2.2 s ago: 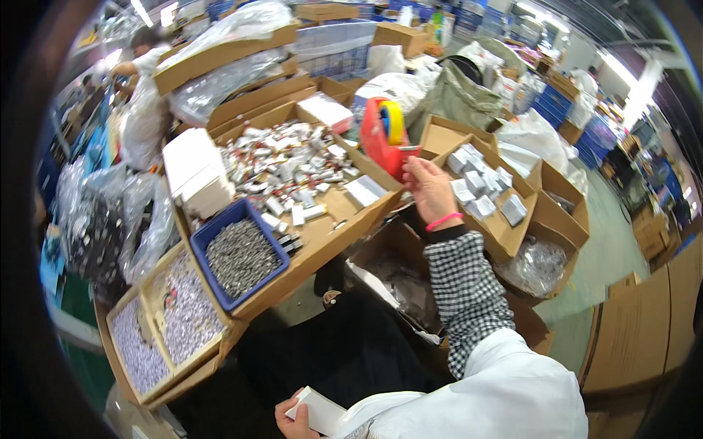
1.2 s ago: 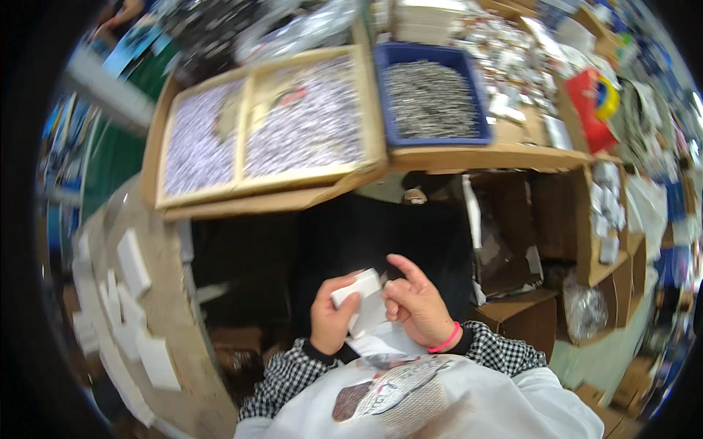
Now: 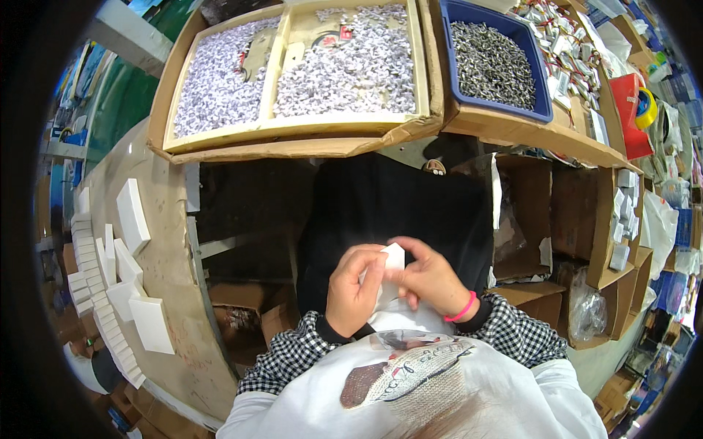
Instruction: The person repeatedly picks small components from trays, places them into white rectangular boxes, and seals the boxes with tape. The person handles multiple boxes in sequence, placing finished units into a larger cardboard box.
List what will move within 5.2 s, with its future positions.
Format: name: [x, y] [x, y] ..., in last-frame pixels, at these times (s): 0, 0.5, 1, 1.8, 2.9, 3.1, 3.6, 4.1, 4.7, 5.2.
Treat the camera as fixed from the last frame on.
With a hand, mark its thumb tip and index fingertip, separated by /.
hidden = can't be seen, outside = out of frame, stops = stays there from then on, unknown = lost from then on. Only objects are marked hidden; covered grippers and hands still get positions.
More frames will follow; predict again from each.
small white cardboard box: [389, 269] [393, 260] [148, 224] [123, 240] stops
small white cardboard box: hidden hidden hidden hidden outside outside [363, 239] [392, 232] [389, 240] [410, 241]
left hand: [384, 269]/[385, 257] [381, 241]/[377, 223] [356, 224]/[369, 223] [391, 234]/[399, 235] [408, 235]/[413, 235] [412, 237]/[419, 236] [333, 342]/[363, 169] [416, 294]/[381, 178] [403, 270]/[385, 202] [417, 274]/[390, 207]
right hand: [385, 277]/[388, 259] [408, 268]/[406, 255] [154, 231]/[151, 176] [456, 213]/[440, 208] outside outside [439, 227]/[433, 239] [452, 245]/[450, 212] [420, 234]/[411, 197] [437, 236]/[421, 177]

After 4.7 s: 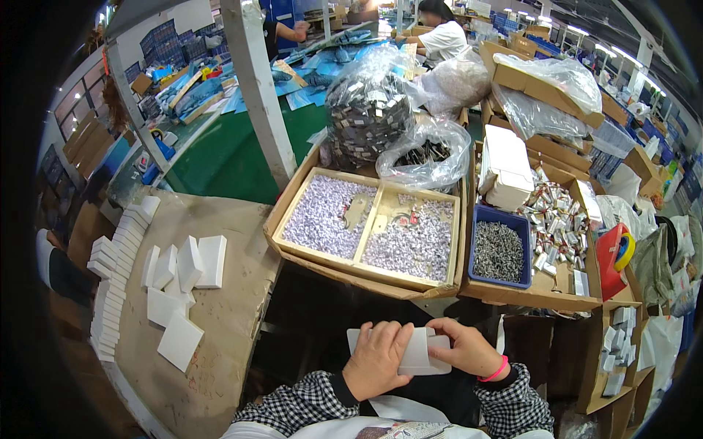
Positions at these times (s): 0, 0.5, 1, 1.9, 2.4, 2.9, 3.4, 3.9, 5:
small white cardboard box: [406, 350] [421, 352] [420, 343] [430, 324] [432, 330] [431, 345] [432, 345] [424, 344] [412, 373]
left hand: [410, 375]/[411, 324] [420, 377]/[412, 329] [430, 378]/[423, 317] [433, 345]/[402, 302] [413, 334]/[410, 314] [408, 345]/[430, 332] [407, 343]/[429, 335] [406, 341]/[416, 332] [399, 369]/[405, 353]
right hand: [429, 349]/[427, 325] [440, 349]/[437, 312] [419, 389]/[425, 338] [439, 346]/[451, 321] [442, 344]/[455, 318] [449, 350]/[458, 322] [448, 350]/[454, 328] [441, 346]/[443, 329] [426, 379]/[429, 361]

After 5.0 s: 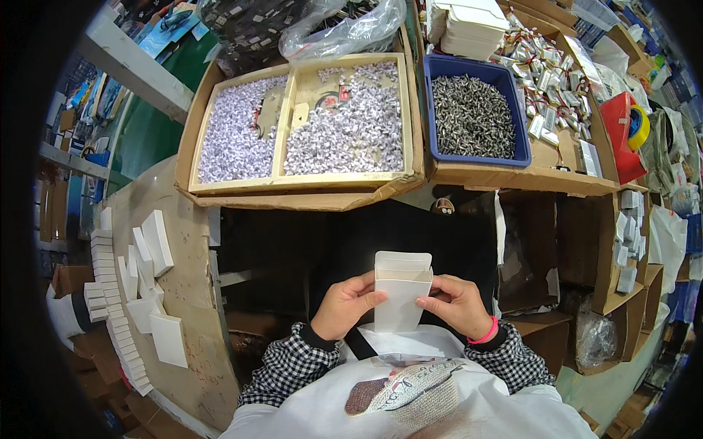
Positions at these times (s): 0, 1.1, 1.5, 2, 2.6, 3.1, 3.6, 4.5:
small white cardboard box: [401, 295] [402, 307] [402, 306] [404, 309] [411, 313] [436, 294] [434, 297] [391, 315]
left hand: [384, 294]/[388, 270] [380, 294]/[384, 282] [381, 293]/[382, 262] [388, 294]/[397, 285] [406, 297]/[403, 265] [451, 319]/[426, 259] [447, 320]/[425, 263] [380, 302]/[382, 274]
right hand: [419, 301]/[418, 277] [424, 306]/[424, 293] [425, 300]/[428, 268] [426, 302]/[422, 284] [433, 300]/[430, 281] [449, 286]/[445, 272] [449, 288]/[445, 275] [405, 306]/[408, 280]

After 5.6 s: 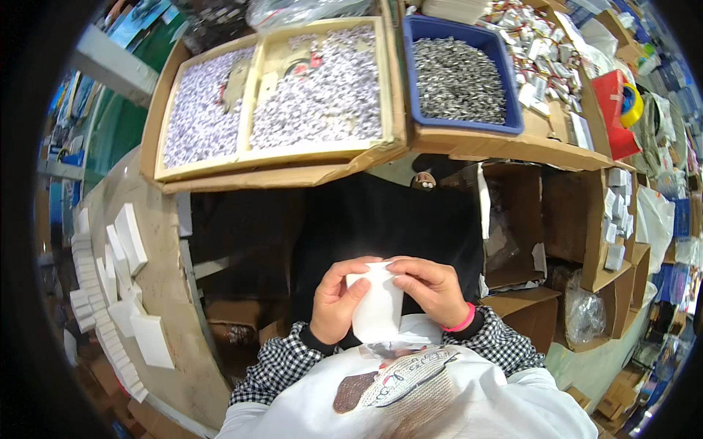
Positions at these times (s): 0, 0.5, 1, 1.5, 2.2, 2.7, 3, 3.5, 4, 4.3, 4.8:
small white cardboard box: [376, 300] [373, 295] [380, 295] [377, 297] [373, 295] [370, 288] [371, 296] [369, 284] [377, 299] [374, 303] [406, 306]
piece of clear tape: hidden hidden [625, 131] [628, 142] [621, 146] [503, 206] [382, 254] [384, 259] hidden hidden hidden
left hand: [368, 284]/[368, 269] [362, 277]/[362, 263] [367, 275]/[368, 259] [365, 276]/[367, 259] [364, 281]/[361, 256] [366, 275]/[361, 256] [371, 286]/[365, 264] [377, 292]/[366, 253] [364, 282]/[367, 274] [373, 287]/[366, 273] [386, 324]/[406, 256]
right hand: [394, 282]/[389, 267] [622, 173]/[615, 168] [635, 135]/[625, 130] [637, 150]/[629, 151] [623, 153]/[616, 148] [504, 209]/[497, 191] [395, 262]/[393, 244] [388, 265]/[391, 252] [379, 285]/[381, 265] [379, 307]/[384, 277] [400, 274]/[393, 267]

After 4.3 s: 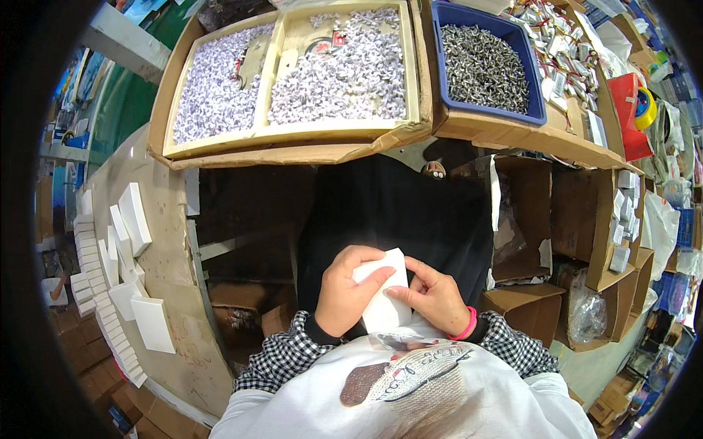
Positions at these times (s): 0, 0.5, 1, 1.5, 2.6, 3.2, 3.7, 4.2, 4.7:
small white cardboard box: [386, 289] [418, 293] [417, 269] [419, 255] [411, 252] [413, 248] stops
small folded paper leaflet: hidden hidden [594, 135] [595, 132] [544, 101] [554, 101] [563, 102] [538, 115] [551, 87]
small silver battery with wires: hidden hidden [553, 103] [553, 103] [538, 101] hidden hidden hidden hidden
left hand: [386, 272]/[379, 258] [397, 311]/[422, 241] [416, 308]/[423, 247] [415, 291]/[420, 238] [408, 284]/[413, 233] [406, 277]/[414, 228] [413, 276]/[413, 227] [414, 281]/[414, 232] [406, 280]/[410, 230]
right hand: [391, 293]/[395, 263] [414, 260]/[406, 253] [594, 120]/[585, 111] [605, 132]/[606, 122] [546, 105]/[544, 96] [523, 108]/[526, 106] [575, 104]/[574, 99] [542, 127]/[544, 105] [549, 99]/[548, 87]

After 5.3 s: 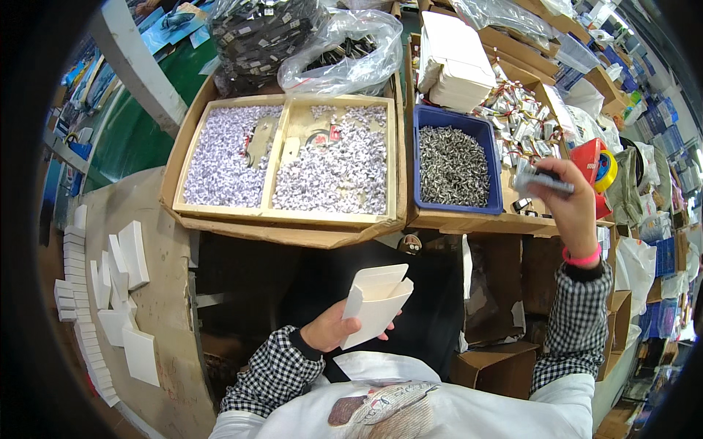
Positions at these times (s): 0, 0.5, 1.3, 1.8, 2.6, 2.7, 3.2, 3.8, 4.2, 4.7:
small white cardboard box: [376, 305] [380, 321] [377, 319] [360, 304] [333, 292] [338, 294] [318, 297] [326, 306] [312, 298] [298, 281]
small folded paper leaflet: [536, 181] [399, 308] hidden hidden hidden hidden hidden hidden hidden hidden
small silver battery with wires: hidden hidden [383, 305] [362, 296] [335, 286] [338, 289] [312, 283] [308, 280] [305, 277] [302, 274]
small black USB charger: [548, 178] [399, 305] hidden hidden hidden hidden hidden hidden hidden hidden
small thin screwdriver: hidden hidden hidden hidden hidden hidden [346, 8] [288, 297] [292, 294] hidden
left hand: [356, 320]/[390, 295] [374, 332]/[397, 306] [344, 331]/[400, 314] [328, 309]/[378, 293] [290, 299]/[356, 285] [294, 300]/[357, 284] [269, 304]/[337, 274] [289, 331]/[345, 281] [288, 313]/[331, 267] [267, 303]/[315, 264]
right hand: [530, 189]/[535, 168] [408, 309]/[395, 295] [396, 306]/[394, 273] [373, 234]/[371, 218] [361, 56]/[377, 54] [362, 62]/[379, 58] [352, 14]/[366, 15] [303, 293]/[304, 275] [299, 280]/[296, 272] [274, 247]/[278, 239]

